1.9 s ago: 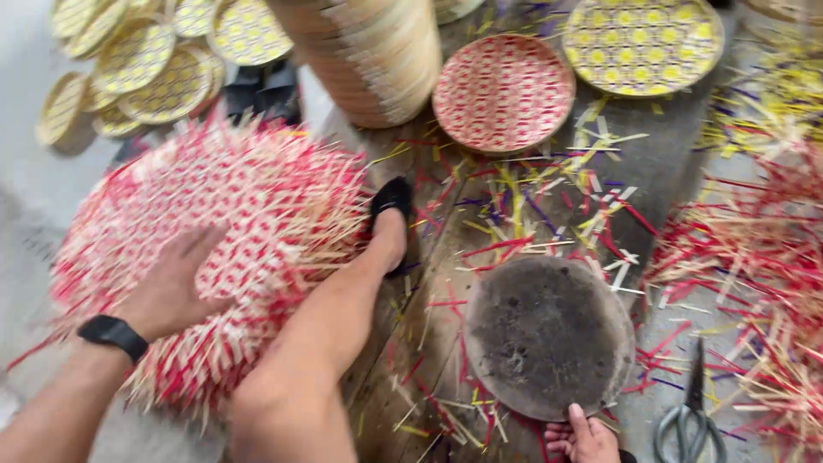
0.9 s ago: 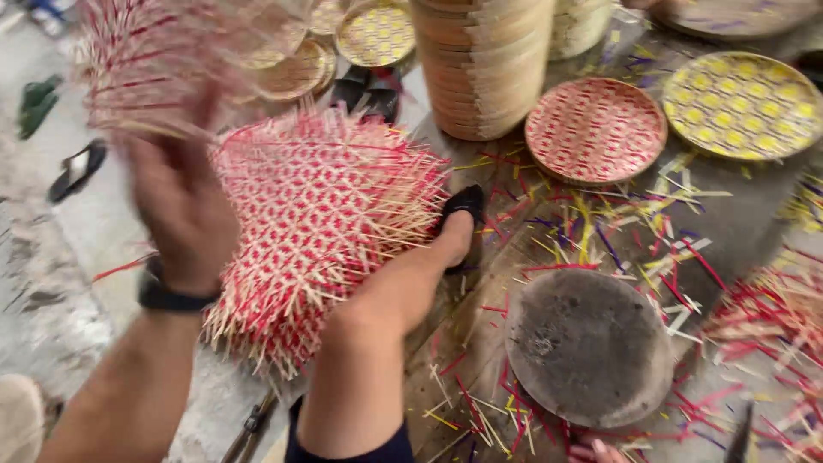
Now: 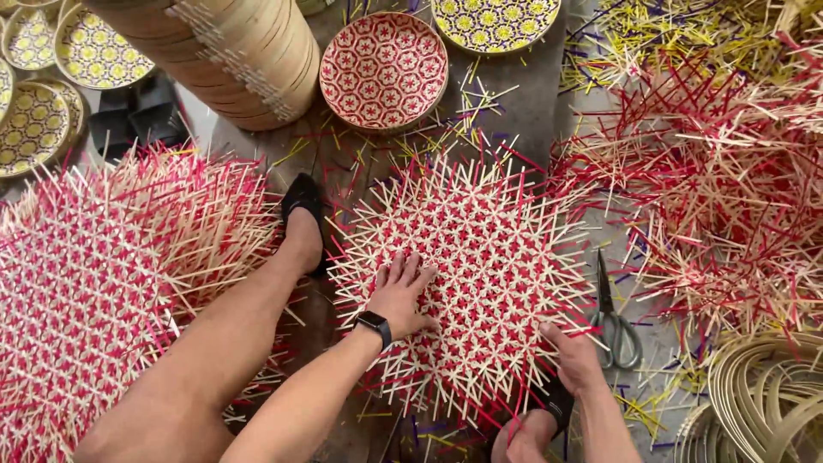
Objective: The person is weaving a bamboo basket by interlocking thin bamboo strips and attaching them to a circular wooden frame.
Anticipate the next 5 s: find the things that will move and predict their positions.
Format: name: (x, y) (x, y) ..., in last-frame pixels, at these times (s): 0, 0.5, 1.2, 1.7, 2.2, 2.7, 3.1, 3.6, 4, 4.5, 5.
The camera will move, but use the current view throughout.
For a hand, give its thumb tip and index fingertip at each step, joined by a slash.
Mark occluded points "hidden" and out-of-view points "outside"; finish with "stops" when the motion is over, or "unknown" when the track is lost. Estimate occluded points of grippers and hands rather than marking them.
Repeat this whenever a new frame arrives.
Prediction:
red and cream woven bamboo mat: (463, 280) (461, 276) (489, 265) (471, 262) stops
bamboo hoop: hidden hidden outside (673, 275) (577, 416) (578, 452) (587, 363) (548, 274) (530, 288) (497, 256) (468, 262)
left hand: (438, 325)/(431, 264) (438, 347)/(452, 271) (471, 339)/(486, 268) (511, 193)/(542, 209) (536, 239)/(545, 303) (534, 260)/(527, 325) (500, 234)/(510, 276) (423, 195)/(427, 226) (431, 201)/(429, 227) (391, 198)/(392, 221) (397, 239)/(392, 233)
right hand: (544, 325)/(544, 309) (578, 324)/(577, 318) outside (782, 441)/(756, 400) (533, 330)/(544, 285) (548, 321)/(558, 321) (625, 264)/(632, 247) (734, 275)/(686, 284) (703, 271)/(675, 310) (639, 261)/(625, 301) (545, 273)/(553, 263)

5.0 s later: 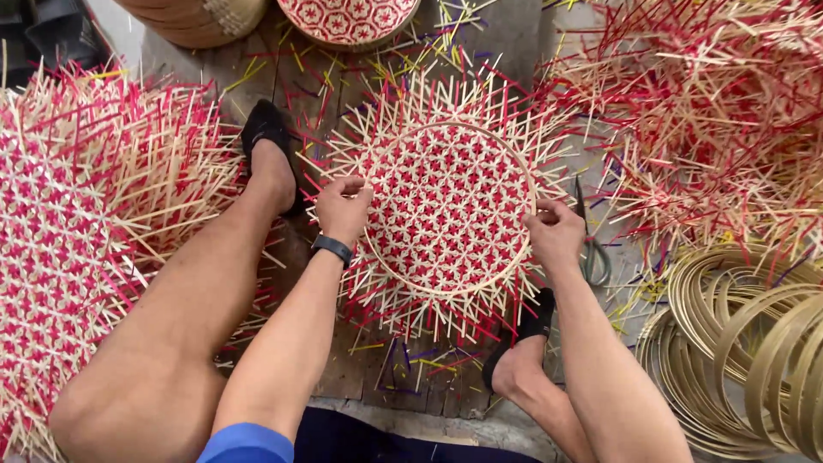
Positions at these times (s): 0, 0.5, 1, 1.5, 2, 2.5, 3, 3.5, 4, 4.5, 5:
red and cream woven bamboo mat: (447, 206) (447, 206) (447, 206) (447, 206) (447, 206) (447, 206) (458, 202) (456, 203) (452, 215) (447, 223) (437, 234)
bamboo hoop: (447, 208) (448, 202) (446, 197) (450, 204) (458, 197) (454, 217) (462, 211) (456, 208) (451, 218) (447, 225) (437, 234)
left hand: (368, 186)/(362, 179) (372, 201)/(362, 188) (369, 202)/(360, 186) (374, 206)/(368, 197) (379, 192)/(371, 183) (387, 185)/(387, 163) (452, 130)/(456, 132) (448, 133)/(453, 131) (454, 137)/(446, 148) (458, 136)/(437, 154) (405, 143)/(394, 166)
right hand: (526, 217)/(534, 206) (526, 209)/(534, 205) (525, 203)/(531, 202) (529, 205)/(536, 207) (533, 205)/(539, 207) (477, 233)/(504, 199) (407, 276)/(416, 232) (431, 237)/(436, 211) (478, 150)/(475, 148) (500, 156)/(499, 180) (497, 154)/(494, 182)

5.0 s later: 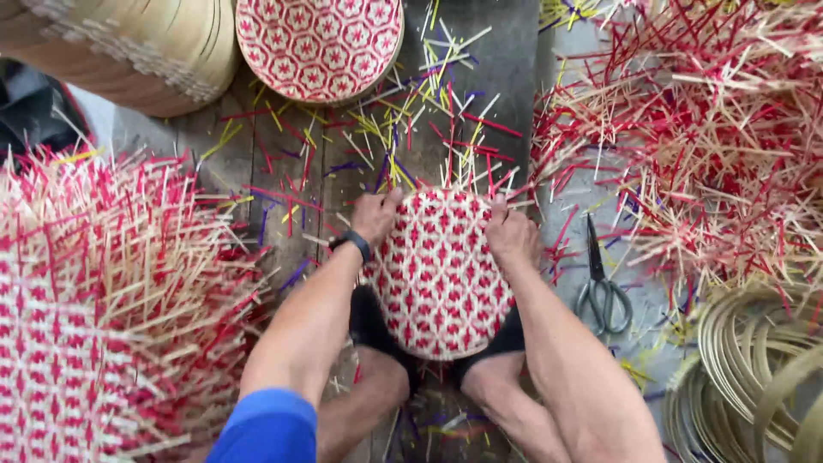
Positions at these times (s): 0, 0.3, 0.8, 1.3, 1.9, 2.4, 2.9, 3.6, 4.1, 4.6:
round wooden mold: hidden hidden hidden hidden (472, 296) (461, 286) (441, 299) (426, 286) (427, 269) (431, 268)
red and cream woven bamboo mat: (440, 273) (436, 242) (445, 249) (475, 206) (466, 290) (453, 282) (433, 295) (421, 283) (423, 269) (427, 268)
bamboo hoop: (440, 273) (436, 242) (445, 249) (475, 206) hidden hidden hidden hidden hidden hidden
metal scissors: (601, 282) (601, 282) (601, 282) (598, 280) (595, 277) (588, 282) (614, 291) (577, 286) (543, 295) (542, 277)
left hand: (396, 181)/(388, 203) (331, 187)/(333, 194) (361, 223)/(363, 237) (334, 218)/(352, 205) (467, 293)/(444, 222) (454, 334)/(507, 268) (492, 287)/(540, 243) (470, 286)/(471, 243) (460, 301)/(435, 242) (450, 307)/(449, 247)
right hand: (498, 190)/(497, 215) (573, 222)/(575, 226) (565, 308)/(568, 300) (616, 256)/(596, 256) (589, 295)/(597, 290) (577, 319)/(587, 309) (575, 312)/(581, 312) (542, 308)/(554, 314) (543, 318)/(565, 296) (535, 287)/(554, 278)

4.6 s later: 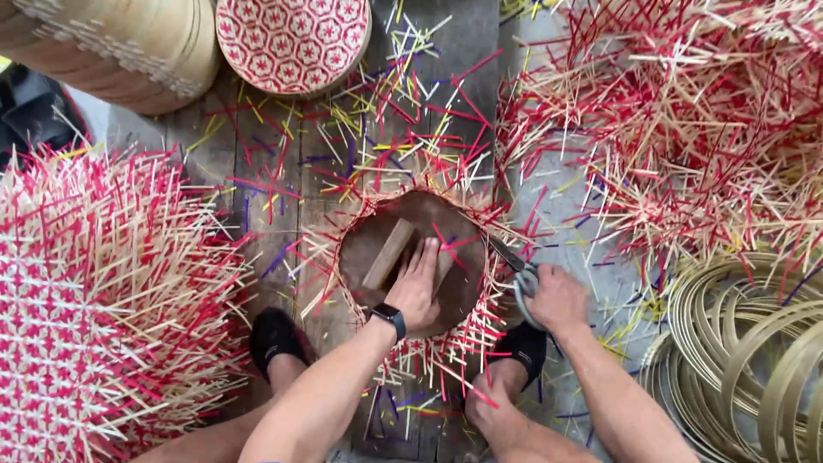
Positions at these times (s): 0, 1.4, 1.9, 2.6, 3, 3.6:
round wooden mold: (413, 264) (422, 269) stops
metal scissors: (523, 271) (520, 274) (515, 275) (509, 263) (506, 256) (517, 259)
left hand: (433, 303)/(429, 242) (406, 313)/(447, 283) (411, 320)/(445, 300) (470, 281)/(414, 239) (468, 300)/(427, 241) (441, 318)/(440, 249)
right hand: (520, 284)/(539, 274) (526, 279)/(540, 254) (519, 275)/(531, 261) (522, 277)/(530, 259) (527, 268)/(541, 257) (523, 270)/(535, 257)

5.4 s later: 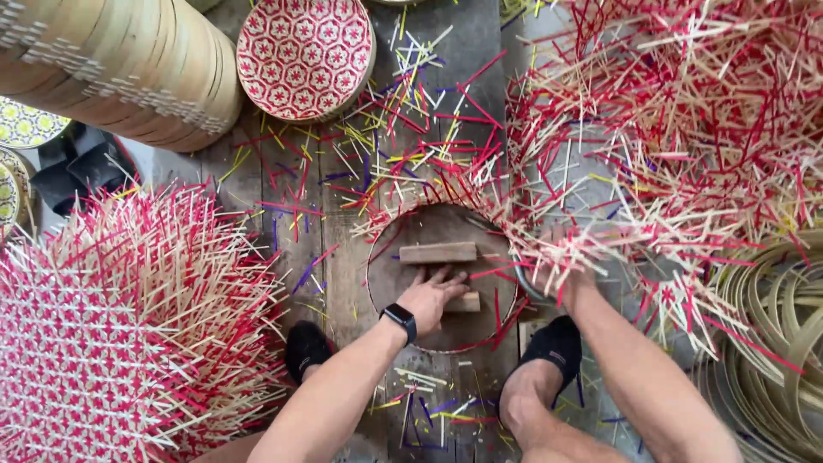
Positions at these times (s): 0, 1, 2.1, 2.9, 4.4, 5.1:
round wooden mold: (442, 278) (445, 287) (437, 281) (435, 284) (429, 297) (429, 297)
bamboo hoop: (442, 278) (445, 287) (437, 281) (435, 284) (429, 297) (429, 297)
metal scissors: (521, 257) hidden (513, 246) (693, 142) (685, 357) outside
heap of red and cream bamboo offcuts: (694, 103) (694, 103) (694, 103) (694, 103) outside outside
left hand: (432, 325)/(466, 290) (478, 293)/(424, 255) (479, 288)/(419, 243) (472, 314)/(435, 249) (509, 207)/(488, 155) (507, 253)/(469, 168)
right hand: (573, 239)/(561, 238) (601, 311)/(590, 287) (548, 263)/(548, 251) (673, 167)/(666, 176) (685, 404)/(707, 397) outside

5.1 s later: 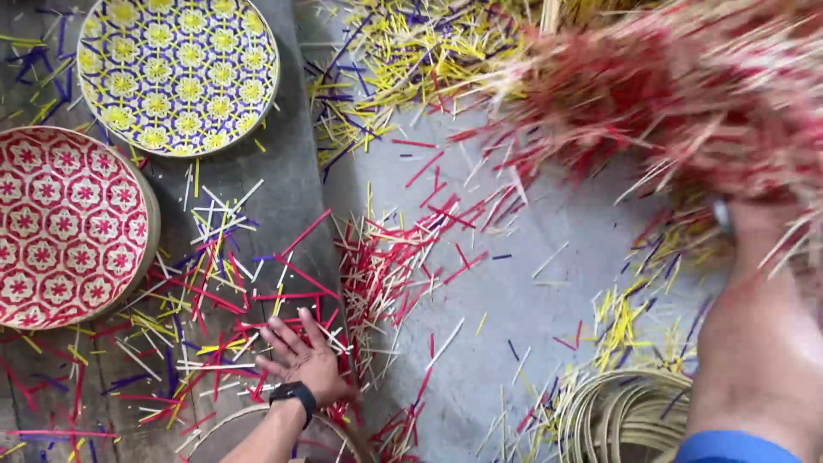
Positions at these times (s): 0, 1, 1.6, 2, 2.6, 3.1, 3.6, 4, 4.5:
round wooden mold: (285, 448) (333, 437) (335, 428) (327, 415) (328, 415) (322, 393) (304, 399) (373, 405) (396, 409)
red and cream woven bamboo mat: hidden hidden hidden hidden hidden hidden hidden (343, 448) outside
bamboo hoop: (285, 448) (333, 437) (335, 428) (327, 415) (328, 415) (322, 393) (304, 399) (357, 396) (347, 411)
metal scissors: (723, 212) (509, 434) outside stops
heap of red and cream bamboo offcuts: (688, 103) (584, 275) stops
left hand: (367, 392)/(295, 309) (304, 358)/(295, 361) (332, 360)/(317, 355) (224, 446)/(218, 448) outside outside outside outside outside
right hand: (691, 192)/(740, 160) (503, 421)/(517, 405) (405, 414)/(413, 414) (398, 429)/(408, 424) outside/(388, 453) (393, 443)/(386, 443) (439, 398)/(438, 390) outside/(364, 431) (431, 452)/(411, 429)

